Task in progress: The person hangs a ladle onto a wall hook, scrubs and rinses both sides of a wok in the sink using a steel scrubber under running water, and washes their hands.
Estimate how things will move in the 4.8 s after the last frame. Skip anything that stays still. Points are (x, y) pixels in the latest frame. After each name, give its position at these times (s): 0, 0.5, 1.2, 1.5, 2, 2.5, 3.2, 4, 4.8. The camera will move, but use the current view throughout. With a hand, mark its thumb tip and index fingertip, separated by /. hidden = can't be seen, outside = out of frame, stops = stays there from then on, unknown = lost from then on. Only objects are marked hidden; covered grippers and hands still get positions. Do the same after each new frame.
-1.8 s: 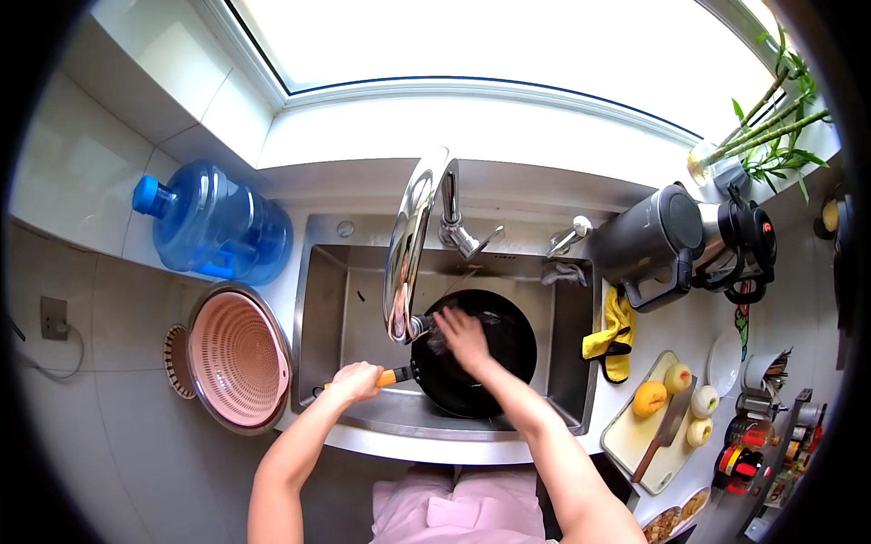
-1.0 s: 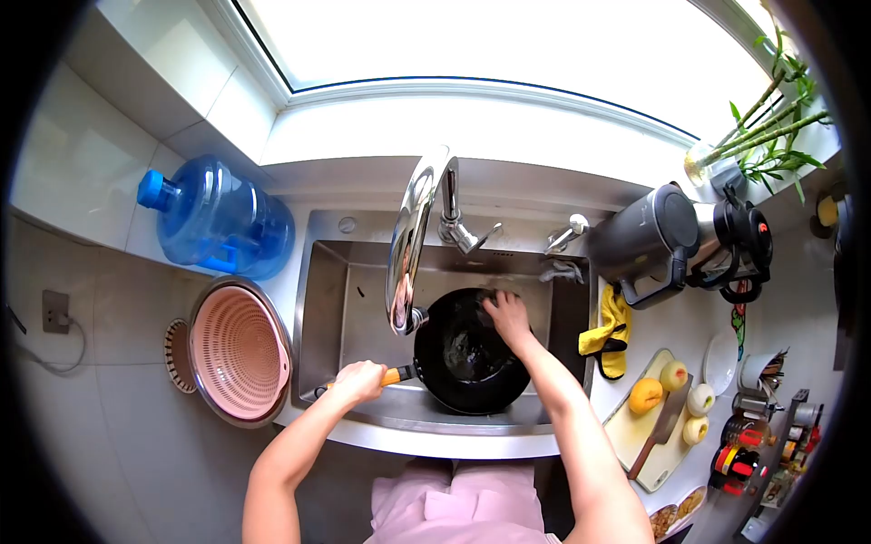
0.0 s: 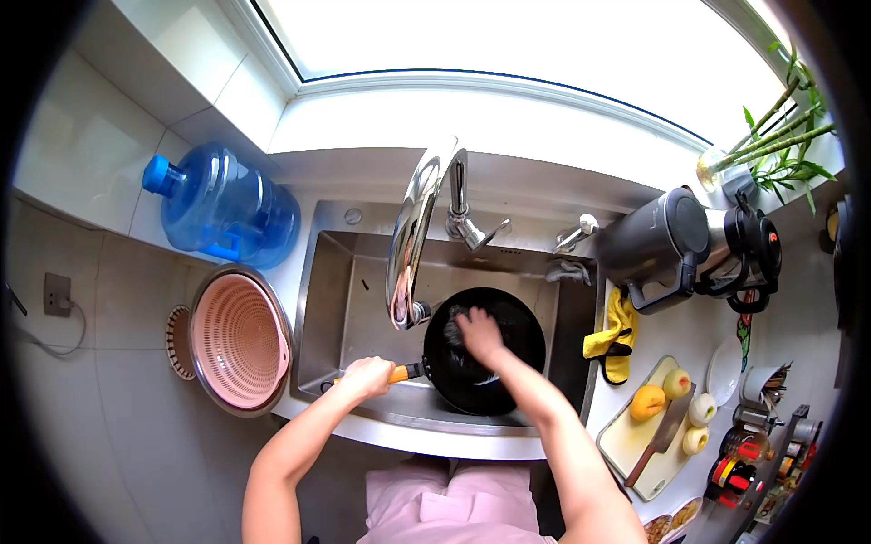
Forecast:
black wok with orange handle: (483, 351) (491, 349) (474, 349) (433, 338) (436, 341) (460, 328) (460, 330) (460, 330) (478, 335)
steel scrubber: (457, 330) (444, 351) (485, 333) (485, 288) (487, 270) (465, 323) hidden hidden (453, 363)
chrome gooseneck faucet: (421, 212) (421, 212) (421, 212) (421, 212) (437, 203) (446, 209) (512, 207) stops
left hand: (381, 378)/(385, 373) (388, 376)/(392, 370) (407, 402)/(404, 396) (354, 407)/(355, 395) (372, 408)/(369, 402) (397, 343)/(391, 326) (549, 316)/(534, 305) (506, 318)/(509, 321) (383, 375)/(383, 366)
right hand: (467, 328)/(461, 316) (448, 353)/(452, 334) (489, 339)/(503, 314) (489, 282)/(497, 228) (492, 265)/(502, 229) (474, 324)/(476, 294) (502, 311)/(515, 302) (491, 318)/(496, 315) (452, 369)/(452, 348)

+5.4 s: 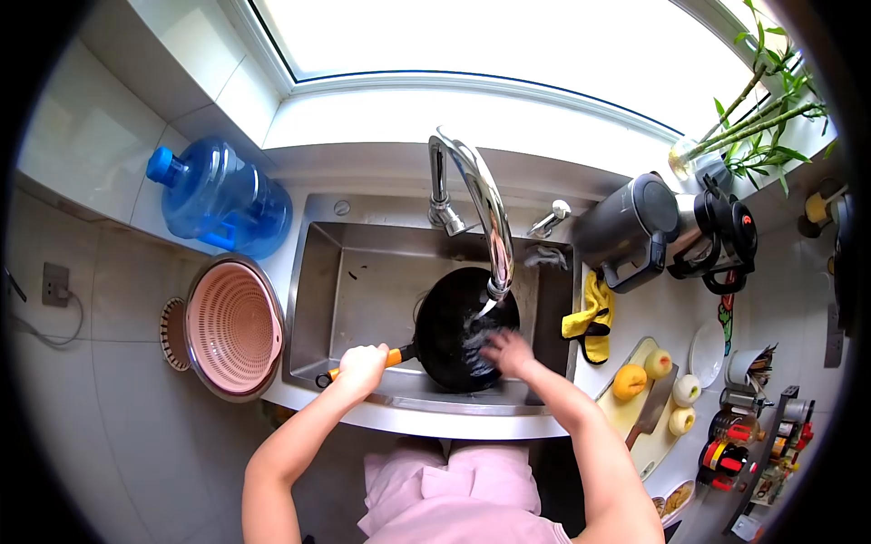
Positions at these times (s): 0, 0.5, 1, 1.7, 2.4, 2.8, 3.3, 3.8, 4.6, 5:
black wok with orange handle: (465, 330) (468, 330) (473, 329) (468, 346) (471, 343) (485, 328) (485, 328) (468, 329) stops
steel scrubber: (487, 348) (495, 344) (431, 352) (475, 311) (450, 356) (457, 295) (480, 358) (501, 331) (441, 366) (508, 308)
left hand: (377, 358)/(379, 353) (373, 364)/(377, 357) (380, 360)/(382, 352) (375, 373)/(373, 369) (375, 368)/(375, 364) (394, 357)/(398, 351) (389, 351)/(392, 345) (371, 345)/(376, 340) stops
right hand: (494, 359)/(481, 345) (498, 360)/(486, 348) (433, 354)/(427, 345) (486, 326)/(469, 313) (463, 364)/(445, 350) (456, 295)/(468, 280) (476, 370)/(477, 355) (496, 341)/(491, 325) (443, 360)/(442, 347) (502, 314)/(501, 310)

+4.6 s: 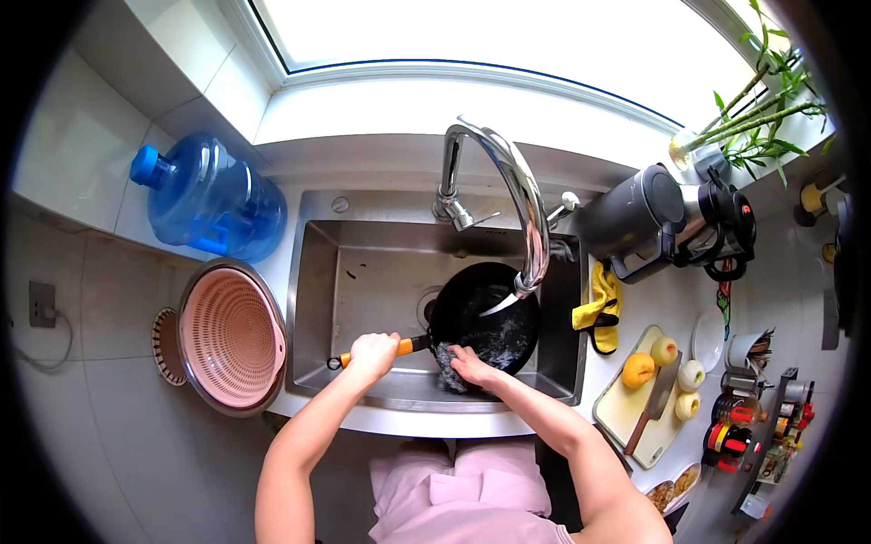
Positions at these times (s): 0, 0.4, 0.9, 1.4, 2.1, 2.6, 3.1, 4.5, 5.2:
black wok with orange handle: (483, 324) (482, 325) (493, 333) (496, 332) (495, 334) (495, 333) (494, 337) (489, 306) (468, 296)
steel scrubber: (449, 364) (514, 302) (525, 320) (470, 292) (517, 312) (515, 310) (474, 292) (550, 343) (521, 307)
left hand: (385, 348)/(389, 342) (384, 350)/(388, 342) (391, 355)/(396, 349) (393, 359)/(400, 354) (397, 363)/(400, 359) (396, 363)/(402, 358) (395, 363)/(400, 358) (399, 335)/(401, 327) (376, 350)/(373, 343)
right hand: (451, 358)/(448, 345) (508, 308)/(506, 304) (522, 337)/(511, 320) (478, 305)/(467, 281) (517, 323)/(503, 303) (511, 320)/(500, 300) (478, 301)/(474, 279) (561, 343)/(568, 326) (514, 312)/(528, 300)

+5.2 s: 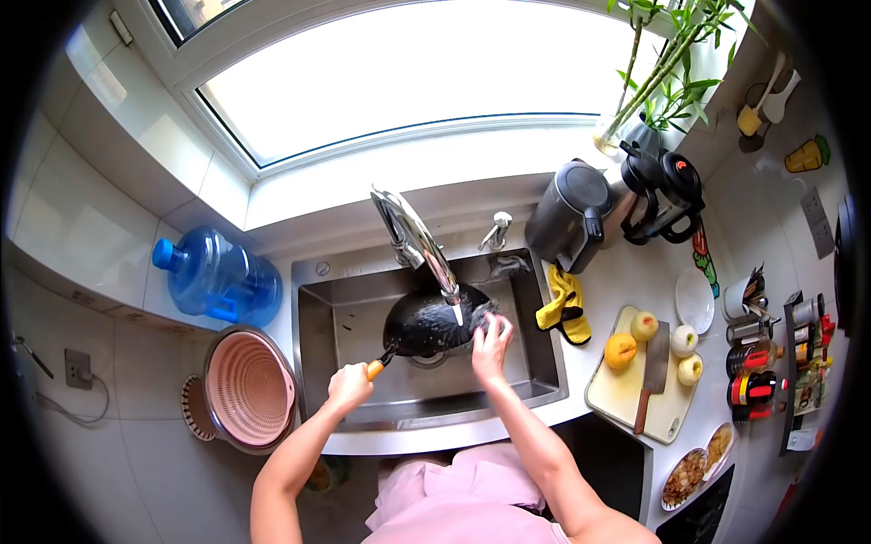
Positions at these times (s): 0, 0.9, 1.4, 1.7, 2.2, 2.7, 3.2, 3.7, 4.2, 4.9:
black wok with orange handle: (435, 321) (437, 322) (439, 322) (440, 335) (460, 331) (458, 353) (456, 354) (451, 349) (453, 329) (436, 315)
steel scrubber: (483, 320) (501, 316) (494, 323) (484, 331) (433, 347) (477, 294) (479, 296) (509, 360) (516, 336) (487, 336)
left hand: (367, 378)/(364, 374) (370, 381)/(371, 377) (383, 379)/(375, 375) (392, 382)/(379, 378) (383, 381)/(383, 376) (381, 385)/(379, 381) (380, 386)/(379, 383) (374, 389)/(374, 383) (415, 400)/(409, 397) (456, 364)/(450, 370)
right hand: (478, 325)/(488, 312) (498, 316)/(504, 305) (488, 326)/(495, 315) (476, 339)/(482, 321) (420, 366)/(411, 353) (472, 285)/(475, 284) (465, 296)/(474, 288) (503, 332)/(505, 341) (516, 315)/(519, 311) (482, 340)/(489, 330)

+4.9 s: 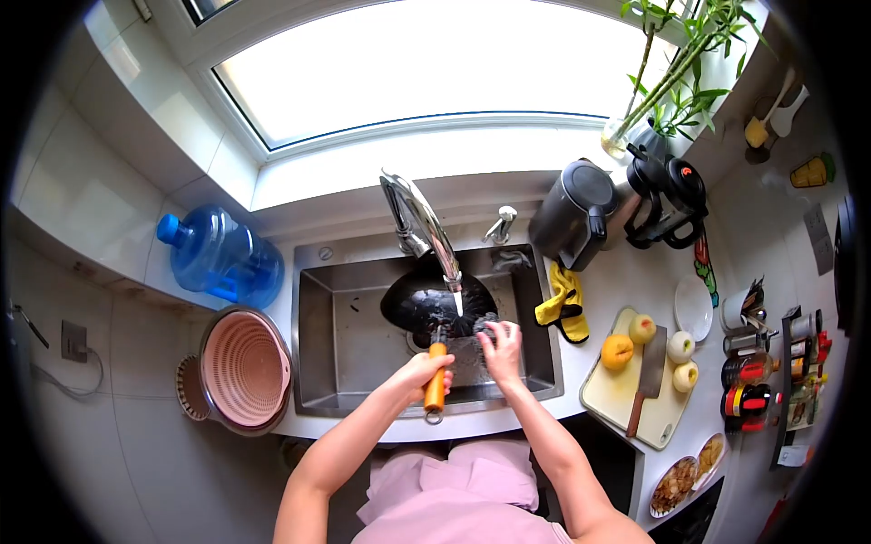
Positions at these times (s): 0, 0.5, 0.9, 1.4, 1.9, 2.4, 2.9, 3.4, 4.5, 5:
black wok with orange handle: (437, 303) (471, 306) (457, 343) (437, 324) (432, 326) (432, 326) (435, 328) (436, 328) (371, 328) (343, 324)
steel scrubber: (486, 329) (514, 338) (502, 305) (506, 349) (497, 370) (497, 370) (497, 370) (497, 370) (497, 370) (499, 361)
left hand: (454, 353)/(447, 359) (444, 351)/(430, 358) (394, 342)/(394, 342) (362, 370)/(360, 359) (416, 343)/(411, 347) (434, 322)/(431, 325) (375, 381)/(368, 368) (389, 389)/(388, 382) (374, 414)/(370, 417) (358, 411)/(352, 413)
right hand: (480, 332)/(488, 323) (511, 332)/(520, 323) (498, 305)/(507, 288) (498, 344)/(507, 333) (483, 338)/(483, 333) (447, 308)/(441, 312) (485, 331)/(487, 326) (415, 282)/(439, 255) (481, 348)/(485, 340) (484, 372)/(508, 344)

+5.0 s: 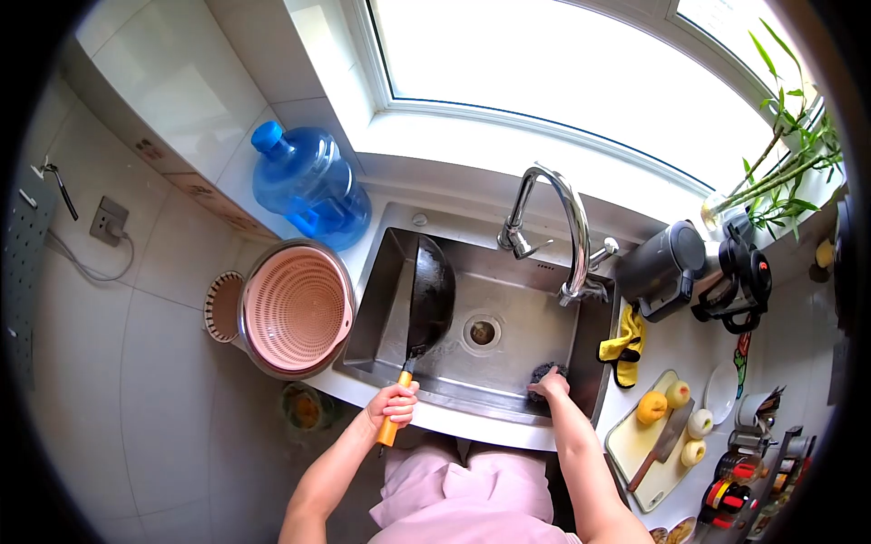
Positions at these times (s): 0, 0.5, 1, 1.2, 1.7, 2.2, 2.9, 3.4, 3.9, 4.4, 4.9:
black wok with orange handle: (429, 298) (417, 288) (394, 279) (392, 278) (400, 290) (433, 304) (423, 294) (429, 301) (425, 290) stops
steel scrubber: (543, 379) (514, 311) (466, 289) (464, 300) (459, 331) (496, 355) (490, 380) (494, 290) (479, 304) (484, 279) (484, 283)
left hand: (410, 389)/(404, 390) (393, 387)/(388, 385) (373, 377)/(369, 376) (373, 376)/(370, 376) (380, 385)/(375, 382) (397, 395)/(389, 390) (389, 376)/(378, 359) (390, 368)/(373, 366) stops
right hand: (527, 386)/(556, 366) (515, 320)/(526, 300) (473, 296)/(469, 275) (438, 313)/(422, 297) (459, 334)/(453, 330) (505, 352)/(497, 343) (501, 379)/(488, 372) (499, 301)/(489, 285) (485, 301)/(479, 291) (488, 285)/(477, 271) (483, 287)/(479, 275)

